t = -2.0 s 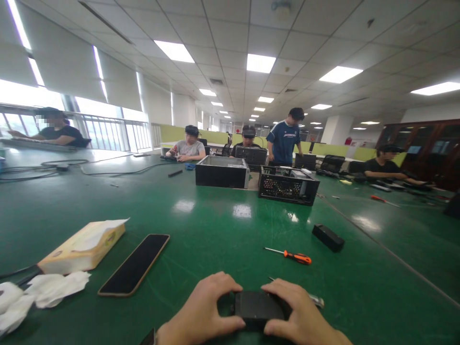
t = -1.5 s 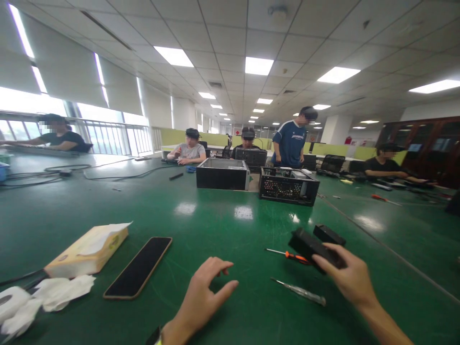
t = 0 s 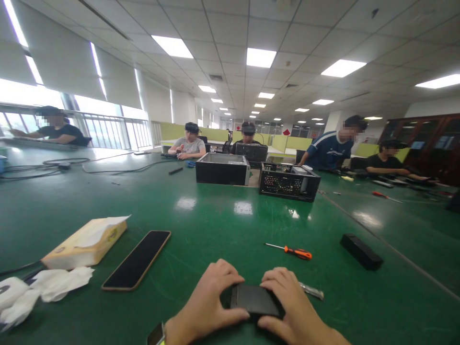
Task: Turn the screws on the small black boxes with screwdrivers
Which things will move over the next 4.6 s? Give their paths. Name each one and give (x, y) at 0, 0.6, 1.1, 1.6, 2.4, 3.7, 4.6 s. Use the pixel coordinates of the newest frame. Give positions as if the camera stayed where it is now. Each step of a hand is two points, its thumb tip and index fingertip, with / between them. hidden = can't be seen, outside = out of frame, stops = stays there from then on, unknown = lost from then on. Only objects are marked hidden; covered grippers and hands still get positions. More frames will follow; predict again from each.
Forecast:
clear tester screwdriver: (306, 288) (306, 288) (306, 288) (306, 288) (306, 288) (306, 288) (299, 281)
left hand: (251, 321)/(247, 281) (245, 311)/(245, 289) (243, 310)/(245, 291) stops
right hand: (259, 329)/(259, 293) (301, 250)/(302, 251) (295, 256)/(296, 262) (293, 263)/(296, 271) (293, 265)/(295, 272) (293, 265)/(295, 273) (299, 284)/(302, 284)

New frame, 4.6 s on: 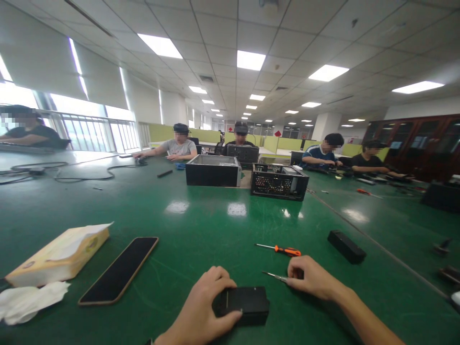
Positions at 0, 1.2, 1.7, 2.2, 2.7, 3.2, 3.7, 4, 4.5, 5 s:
orange and black screwdriver: (281, 250) (285, 264) (287, 265) (275, 262) (275, 262) (275, 260) (278, 263) (274, 261) (267, 271) (265, 274)
clear tester screwdriver: (286, 280) (294, 298) stops
right hand: (289, 282)/(292, 282) (295, 249)/(294, 256) (299, 255)/(296, 256) (280, 256)/(282, 253) (284, 255)/(274, 242) (281, 256)/(273, 241) (280, 261)/(274, 244) (280, 261)/(273, 241) (273, 264)/(271, 251) (271, 266)/(270, 254)

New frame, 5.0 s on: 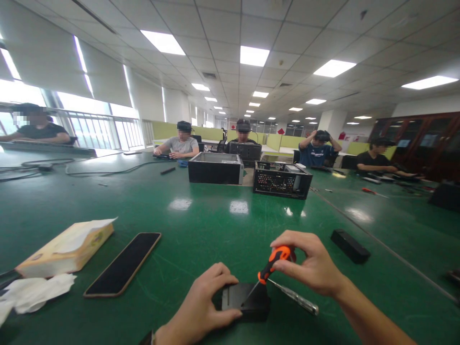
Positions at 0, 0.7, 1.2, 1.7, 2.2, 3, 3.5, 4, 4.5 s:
orange and black screwdriver: (266, 272) (269, 274) (267, 275) (265, 278) (272, 286) stops
right hand: (273, 265)/(271, 253) (276, 264)/(273, 252) (275, 267)/(272, 253) (274, 275)/(270, 256) (276, 286)/(269, 259) (279, 283)/(269, 259) (281, 280)/(271, 259) (281, 283)/(272, 264) (286, 287)/(278, 273)

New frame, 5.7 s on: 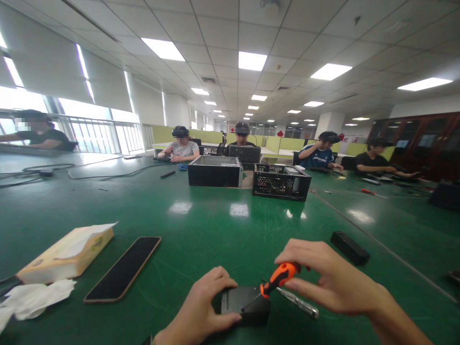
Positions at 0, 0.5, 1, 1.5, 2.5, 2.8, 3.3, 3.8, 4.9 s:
right hand: (285, 287)/(284, 277) (284, 289)/(300, 285) (288, 289)/(299, 286) (283, 286)/(290, 279) (286, 292)/(277, 285) (292, 287)/(277, 278) (289, 286)/(275, 275) stops

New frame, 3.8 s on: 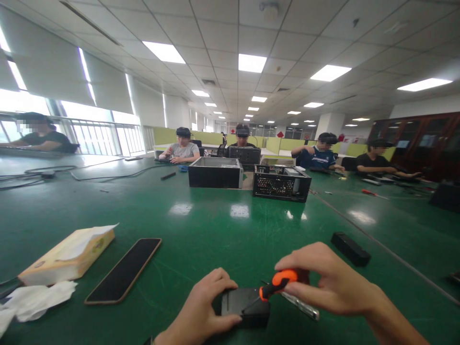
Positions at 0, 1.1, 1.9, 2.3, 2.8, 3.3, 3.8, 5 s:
orange and black screwdriver: (269, 290) (268, 289) (273, 293) (275, 295) (289, 234) (291, 244) stops
clear tester screwdriver: (297, 303) (297, 303) (297, 303) (297, 303) (297, 303) (283, 301) (283, 314) (284, 299)
right hand: (290, 288)/(276, 277) (293, 288)/(276, 274) (289, 297)/(281, 292) (274, 307)/(267, 275) (291, 233)/(293, 242) (291, 305)/(292, 298) (303, 322)/(302, 318) (293, 307)/(297, 303)

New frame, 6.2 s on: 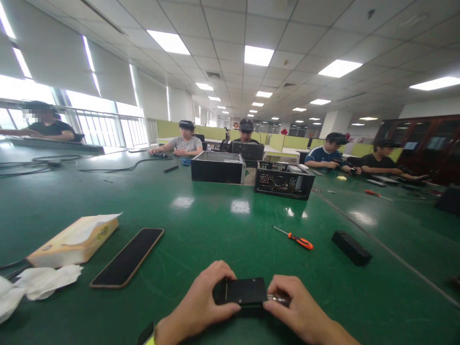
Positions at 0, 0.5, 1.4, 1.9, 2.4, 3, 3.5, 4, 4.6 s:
small black box: (352, 248) (352, 248) (352, 248) (352, 248) (352, 248) (349, 246) (253, 290) (247, 298) (256, 302)
small black box: (244, 292) (243, 294) (243, 299) (283, 251) (335, 253) (382, 254) stops
clear tester screwdriver: (277, 298) (280, 290) (288, 274) stops
left hand: (235, 306)/(235, 287) (235, 303)/(233, 284) (237, 314)/(235, 285) (233, 291)/(232, 259) (230, 290)/(234, 272) (229, 289)/(234, 270) (241, 309)/(238, 260) (243, 302)/(242, 279) (251, 295)/(250, 275)
right hand: (265, 303)/(273, 307) (278, 293)/(285, 296) (270, 296)/(266, 267) (294, 257)/(295, 247) unknown

